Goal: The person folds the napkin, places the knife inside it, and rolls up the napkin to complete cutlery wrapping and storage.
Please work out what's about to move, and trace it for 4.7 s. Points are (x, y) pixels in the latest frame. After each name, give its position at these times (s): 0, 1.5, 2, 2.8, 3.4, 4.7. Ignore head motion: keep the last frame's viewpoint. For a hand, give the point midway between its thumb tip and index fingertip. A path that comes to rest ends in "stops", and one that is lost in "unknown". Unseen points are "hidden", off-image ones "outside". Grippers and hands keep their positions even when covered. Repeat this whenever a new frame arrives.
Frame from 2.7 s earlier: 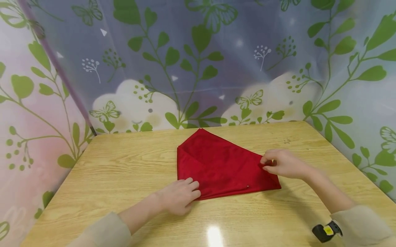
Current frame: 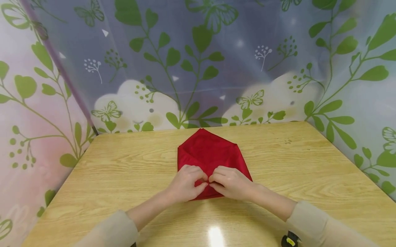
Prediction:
left hand: (207, 180) (177, 188) (183, 189) (194, 195) (194, 196) (195, 191)
right hand: (210, 181) (223, 190) (221, 190) (221, 191) (230, 189) (231, 185)

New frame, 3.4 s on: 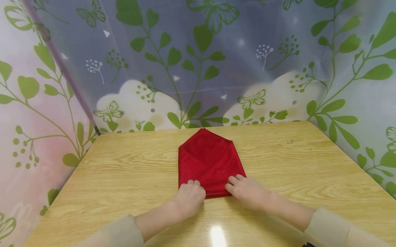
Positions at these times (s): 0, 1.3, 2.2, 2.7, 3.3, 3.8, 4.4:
left hand: (195, 196) (196, 191) (196, 183) (196, 180) (195, 179) (197, 177) (200, 185)
right hand: (230, 189) (232, 185) (231, 179) (231, 175) (228, 173) (225, 180) (225, 178)

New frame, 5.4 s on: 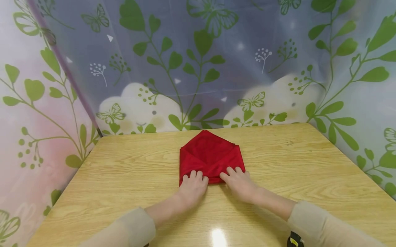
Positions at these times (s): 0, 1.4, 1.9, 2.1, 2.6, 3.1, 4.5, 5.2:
left hand: (201, 183) (202, 177) (201, 178) (202, 177) (202, 177) (204, 175) (202, 169) (203, 170)
right hand: (225, 180) (227, 171) (226, 171) (225, 173) (225, 171) (224, 172) (223, 168) (223, 165)

